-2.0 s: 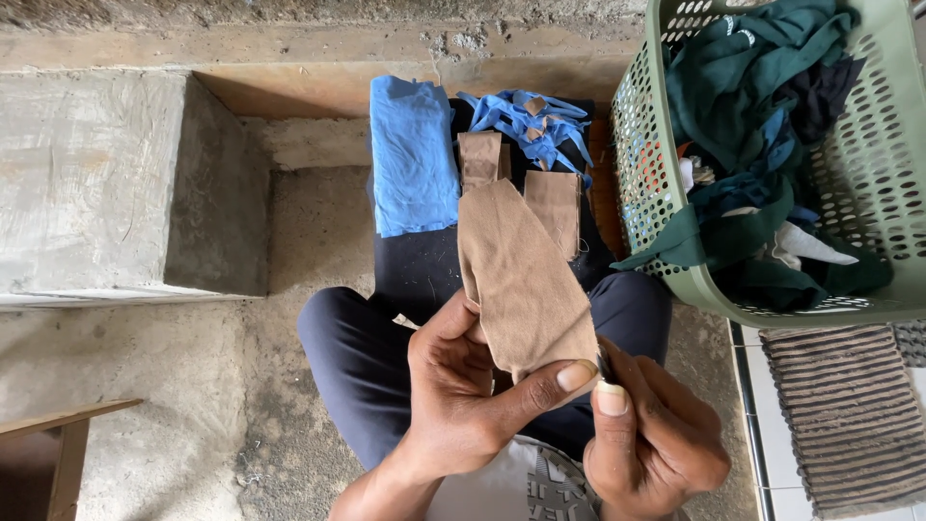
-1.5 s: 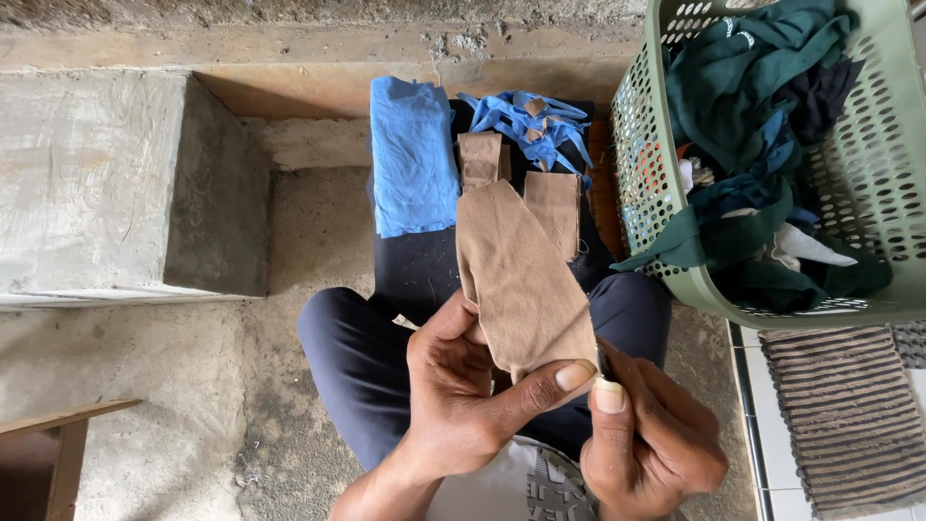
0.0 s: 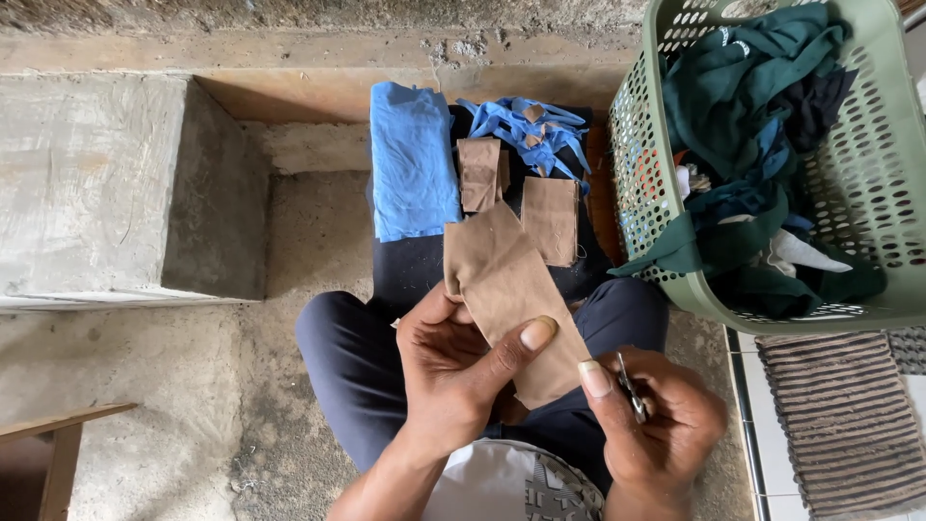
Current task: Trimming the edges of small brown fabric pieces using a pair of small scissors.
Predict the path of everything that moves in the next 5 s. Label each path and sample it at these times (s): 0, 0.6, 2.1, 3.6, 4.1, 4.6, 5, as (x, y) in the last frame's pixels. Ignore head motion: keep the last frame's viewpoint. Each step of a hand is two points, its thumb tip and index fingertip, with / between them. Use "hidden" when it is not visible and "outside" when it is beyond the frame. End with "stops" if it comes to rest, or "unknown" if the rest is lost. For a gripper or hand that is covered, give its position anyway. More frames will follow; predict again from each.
brown fabric strip: (514, 301) (527, 308) (533, 337) (535, 325) (548, 332) (549, 351) (535, 360)
small thread scissors: (631, 391) (595, 368) (626, 363) (627, 377) (636, 362) (643, 360) (633, 348)
left hand: (537, 335)/(519, 291) (554, 366)/(525, 320) (549, 374)/(540, 345) (524, 327)/(528, 320) (555, 342)/(556, 318) (548, 341)/(552, 343) (541, 334)/(548, 329)
right hand: (596, 376)/(597, 378) (592, 367)/(612, 336) (622, 365)/(644, 329) (589, 380)/(593, 378) (597, 357)/(597, 363) (601, 355)/(608, 349) (578, 355)/(593, 313)

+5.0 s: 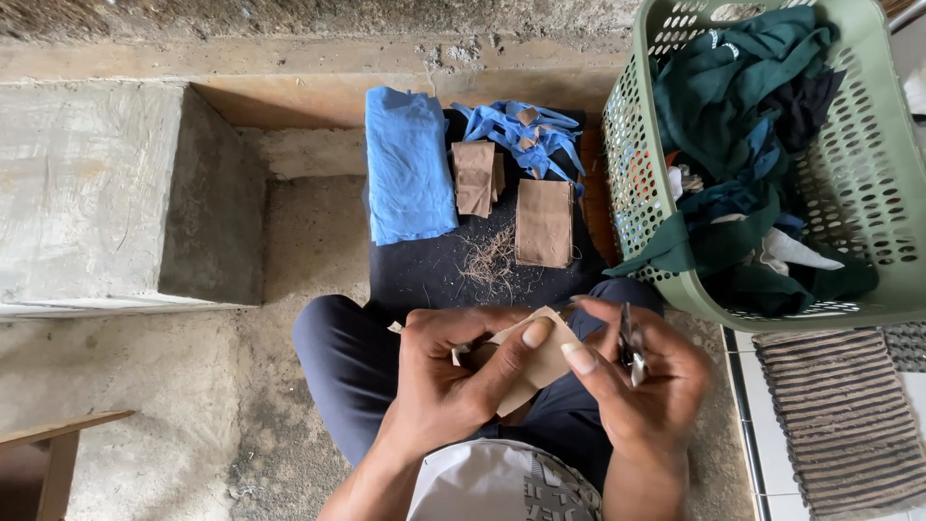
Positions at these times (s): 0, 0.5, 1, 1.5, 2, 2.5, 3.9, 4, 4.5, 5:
brown fabric strip: (532, 359) (539, 363) (534, 364) (532, 365) (531, 364) (523, 355) (506, 348) (508, 347) (531, 352) (519, 354)
small thread scissors: (629, 347) (643, 329) (638, 342) (622, 345) (620, 342) (620, 365) (601, 370) (606, 367) (637, 381) (672, 357)
left hand: (538, 333)/(545, 329) (547, 340)/(551, 339) (544, 339)/(545, 335) (543, 341)/(544, 340) (538, 342)/(539, 343) (521, 336)/(522, 327) (535, 362)/(520, 348) (536, 355)/(516, 351) (552, 355)/(539, 360) (537, 350)/(525, 337)
right hand: (575, 354)/(590, 313) (594, 322)/(593, 320) (591, 333)/(585, 314) (578, 346)/(584, 320) (572, 338)/(577, 335) (568, 357)/(577, 359) (617, 377)/(575, 359) (622, 377)/(584, 365) (588, 367)/(577, 370) (621, 352)/(609, 354)

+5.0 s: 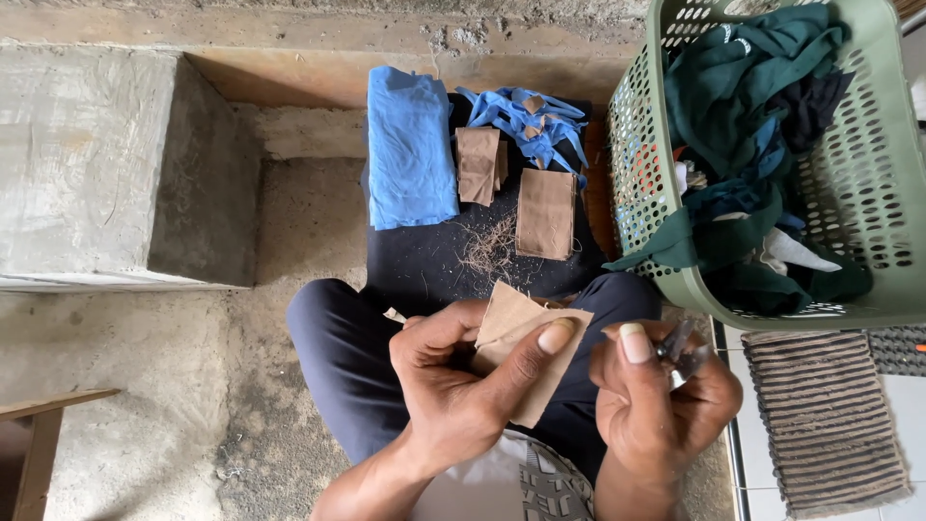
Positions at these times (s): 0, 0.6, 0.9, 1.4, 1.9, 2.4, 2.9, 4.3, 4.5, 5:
brown fabric strip: (528, 344) (538, 347) (535, 347) (545, 354) (557, 372) (555, 377) (554, 374) (565, 376) stops
small thread scissors: (680, 350) (648, 370) (655, 364) (598, 376) (614, 397) (610, 403) (608, 400) (619, 391) stops
left hand: (547, 340)/(534, 328) (564, 342)/(546, 347) (561, 342)/(542, 344) (556, 357)/(540, 342) (570, 371)/(550, 355) (572, 377)/(561, 360) stops
right hand: (628, 344)/(616, 346) (601, 358)/(591, 340) (610, 356)/(597, 338) (598, 402)/(593, 348) (613, 416)/(635, 408) (608, 414)/(594, 382) (602, 408)/(596, 374) (616, 403)/(619, 399) (612, 401)/(599, 375) (613, 399)/(605, 378)

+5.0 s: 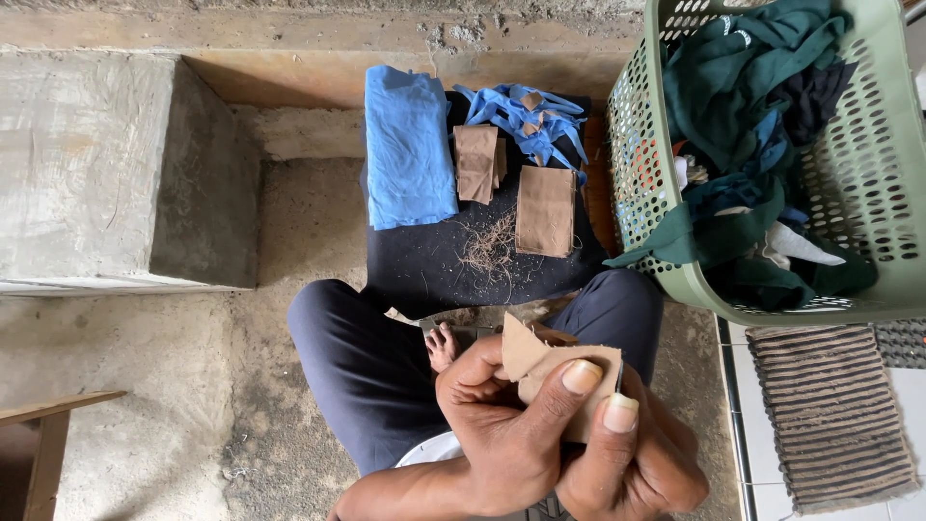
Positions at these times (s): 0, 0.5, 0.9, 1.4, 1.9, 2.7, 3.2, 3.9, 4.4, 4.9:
brown fabric strip: (564, 376) (561, 357) (540, 356) (535, 355) (532, 355) (537, 366) (542, 377) (554, 378) stops
small thread scissors: (619, 386) (639, 352) (633, 357) (620, 376) (616, 375) (620, 366) stops
left hand: (571, 378)/(561, 358) (575, 361)/(563, 342) (566, 373)/(554, 333) (568, 379)/(554, 305) (567, 381)/(552, 305) (556, 372)/(554, 352) (555, 365)/(557, 347) (560, 370)/(555, 353) stops
right hand: (611, 398)/(603, 377) (652, 381)/(628, 332) (661, 379)/(652, 423) (645, 401)/(632, 429) (638, 400)/(621, 419) (649, 393)/(635, 424) (647, 399)/(619, 358) (636, 398)/(598, 367) (635, 396)/(613, 427) (634, 390)/(601, 411)

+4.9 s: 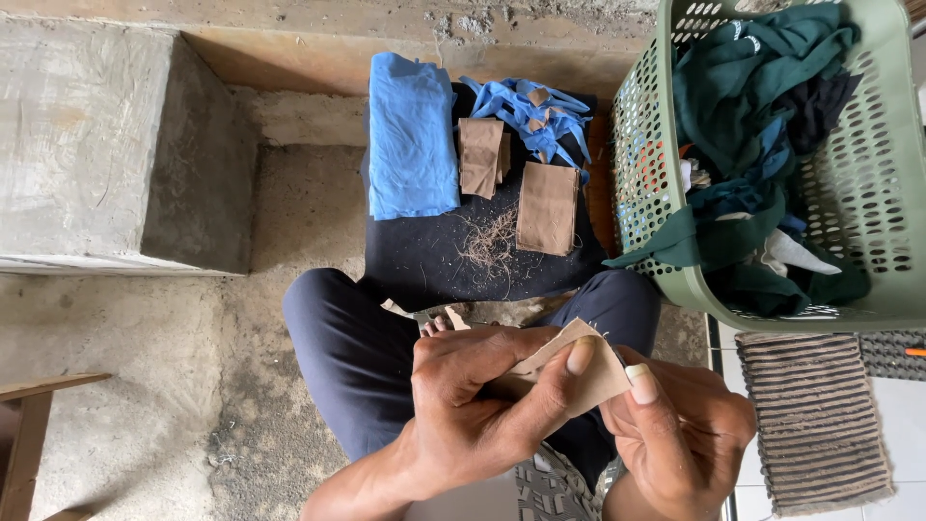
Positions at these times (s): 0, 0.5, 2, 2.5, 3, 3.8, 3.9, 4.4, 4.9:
brown fabric strip: (572, 369) (572, 376) (571, 374) (569, 381) (570, 390) stops
left hand: (577, 364)/(571, 346) (580, 367)/(578, 352) (580, 365)/(578, 358) (576, 374)/(579, 359) (581, 382)/(587, 367) (580, 379)/(582, 368) (575, 376)/(580, 372) (583, 380)/(586, 372) (585, 383)/(588, 372)
right hand: (642, 386)/(608, 406) (641, 393)/(605, 353) (637, 393)/(606, 367) (637, 400)/(604, 364) (640, 397)/(603, 378) (636, 401)/(606, 386) (637, 401)/(605, 376) (637, 397)/(604, 374) (638, 398)/(603, 395)

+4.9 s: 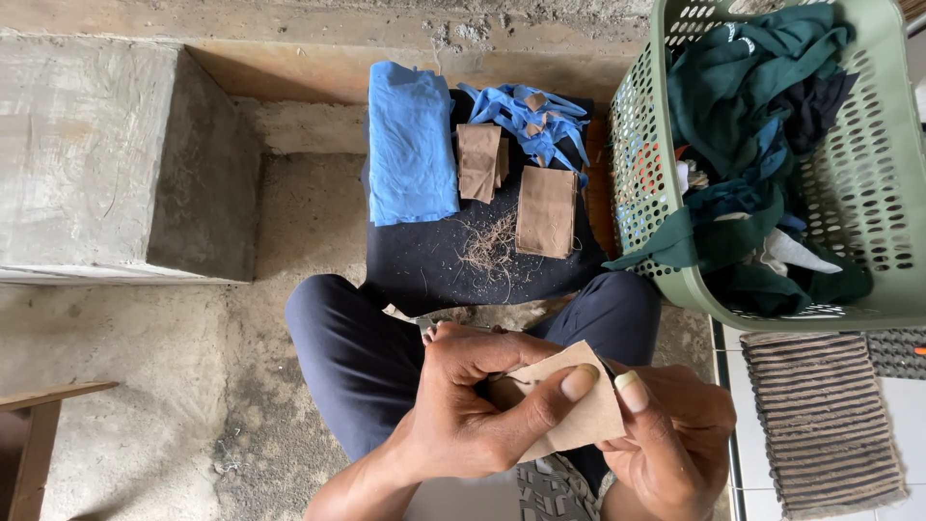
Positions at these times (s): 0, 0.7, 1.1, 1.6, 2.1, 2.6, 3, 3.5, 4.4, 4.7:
brown fabric strip: (564, 398) (563, 386) (540, 351) (548, 319) (543, 318) (536, 309) (563, 336) (567, 327) (551, 324) (549, 339)
small thread scissors: (612, 373) (635, 362) (688, 325) (746, 277) (737, 276) (725, 287) (687, 332) (695, 309) (661, 309) (671, 309)
left hand: (578, 387)/(582, 376) (576, 378)/(574, 379) (528, 351)/(512, 331) (500, 359)/(481, 337) (473, 344)/(472, 329) (479, 360)/(469, 334) (510, 360)/(564, 271) (571, 346)/(549, 344) (569, 355)/(512, 246) (562, 354)/(570, 295)
right hand: (632, 401)/(598, 399) (595, 363)/(588, 357) (650, 333)/(649, 325) (702, 281)/(697, 281) (697, 278)/(692, 279) (686, 283)/(683, 290) (626, 353)/(639, 323) (652, 320)/(668, 278) (609, 305)/(611, 314) (623, 296)/(619, 323)

